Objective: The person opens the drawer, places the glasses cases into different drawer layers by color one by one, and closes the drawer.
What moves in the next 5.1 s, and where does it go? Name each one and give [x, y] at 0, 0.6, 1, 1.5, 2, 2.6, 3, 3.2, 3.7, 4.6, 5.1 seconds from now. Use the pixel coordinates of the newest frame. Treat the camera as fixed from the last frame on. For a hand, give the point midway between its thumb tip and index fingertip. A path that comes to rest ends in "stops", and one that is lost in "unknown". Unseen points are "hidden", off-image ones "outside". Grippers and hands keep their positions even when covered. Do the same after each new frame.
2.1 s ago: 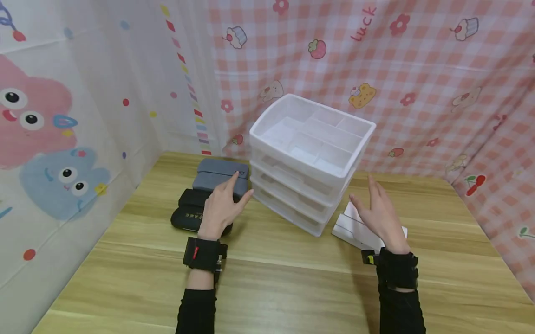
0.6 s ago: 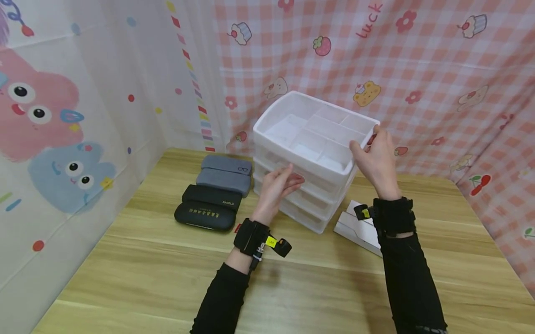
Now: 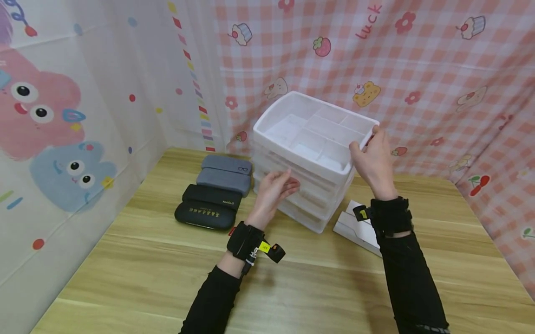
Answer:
clear plastic drawer: [295, 171] [290, 178] [285, 183] [281, 188] stops
black oval glasses case: [205, 215] [205, 215] [205, 215] [205, 215] [205, 215] [205, 215] [208, 216] [207, 215] [207, 216] [193, 195] [190, 155]
left hand: [289, 171] [283, 181] [277, 187] [271, 197] [269, 203] [240, 213] [214, 213] [208, 213] [208, 213] [193, 193] [189, 157]

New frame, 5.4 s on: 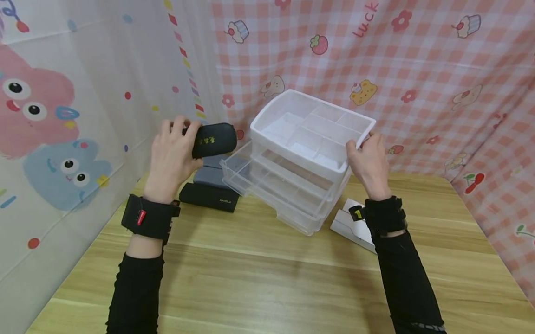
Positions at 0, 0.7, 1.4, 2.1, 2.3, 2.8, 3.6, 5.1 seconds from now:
black oval glasses case: [205, 142] [268, 158] [277, 178] [279, 177] [281, 177] [287, 171] stops
left hand: [203, 144] [264, 157] [275, 176] [273, 176] [268, 181] [275, 184] [243, 153] [217, 198]

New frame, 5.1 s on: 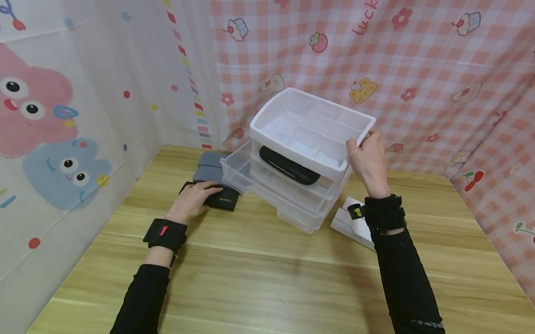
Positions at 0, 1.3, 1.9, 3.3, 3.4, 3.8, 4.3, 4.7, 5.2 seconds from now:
black rectangular glasses case: [211, 197] [211, 200] [202, 193] [238, 137] [243, 138] [266, 152] [276, 172] [275, 177] [275, 180]
left hand: [217, 197] [218, 200] [209, 192] [242, 140] [247, 142] [268, 154] [278, 171] [278, 179] [276, 182]

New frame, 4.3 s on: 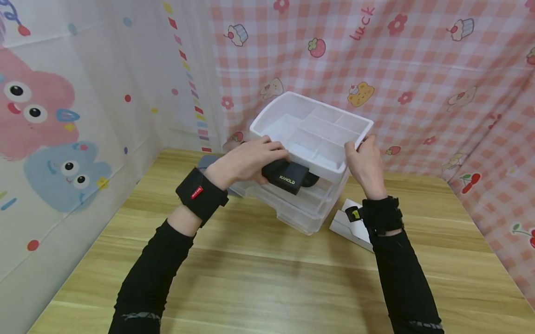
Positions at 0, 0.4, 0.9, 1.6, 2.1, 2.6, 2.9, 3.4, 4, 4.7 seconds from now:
clear plastic drawer: [275, 190] [275, 190] [275, 190] [275, 190] [275, 190] [276, 187] [282, 180] [289, 172] [293, 169] [293, 169]
black rectangular glasses case: [276, 173] [276, 178] [275, 181] [287, 164] stops
left hand: [277, 173] [277, 181] [275, 184] [269, 176] [258, 201] [261, 190] [267, 181] [279, 172] [283, 173] [277, 181]

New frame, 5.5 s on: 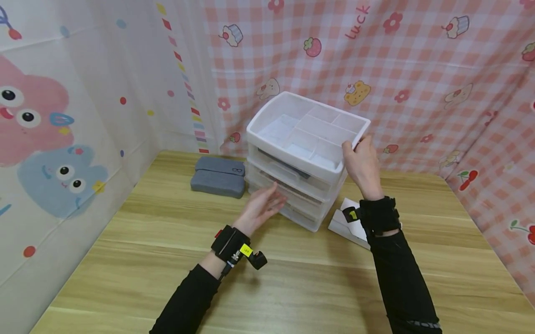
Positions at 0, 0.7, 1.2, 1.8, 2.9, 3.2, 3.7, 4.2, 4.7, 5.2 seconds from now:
clear plastic drawer: [286, 192] [277, 200] [271, 206] [267, 211] stops
left hand: [275, 186] [267, 199] [262, 207] [256, 215] [221, 217] [210, 194] [223, 179] [225, 183] stops

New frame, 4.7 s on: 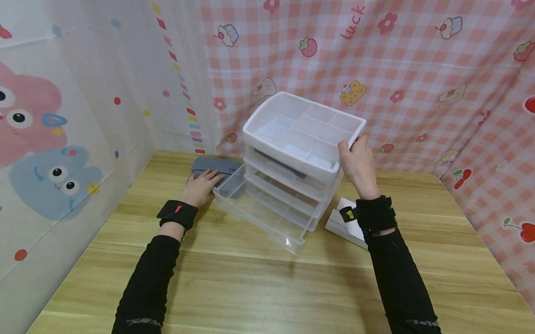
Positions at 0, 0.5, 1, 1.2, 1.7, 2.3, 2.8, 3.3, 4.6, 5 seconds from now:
gray glasses case: [217, 183] [217, 183] [216, 182] [213, 178] [202, 167] [211, 159] [238, 175] [263, 190] [276, 197] [277, 193]
left hand: [221, 185] [221, 185] [217, 186] [213, 184] [203, 168] [210, 162] [238, 177] [258, 191] [268, 210] [274, 208]

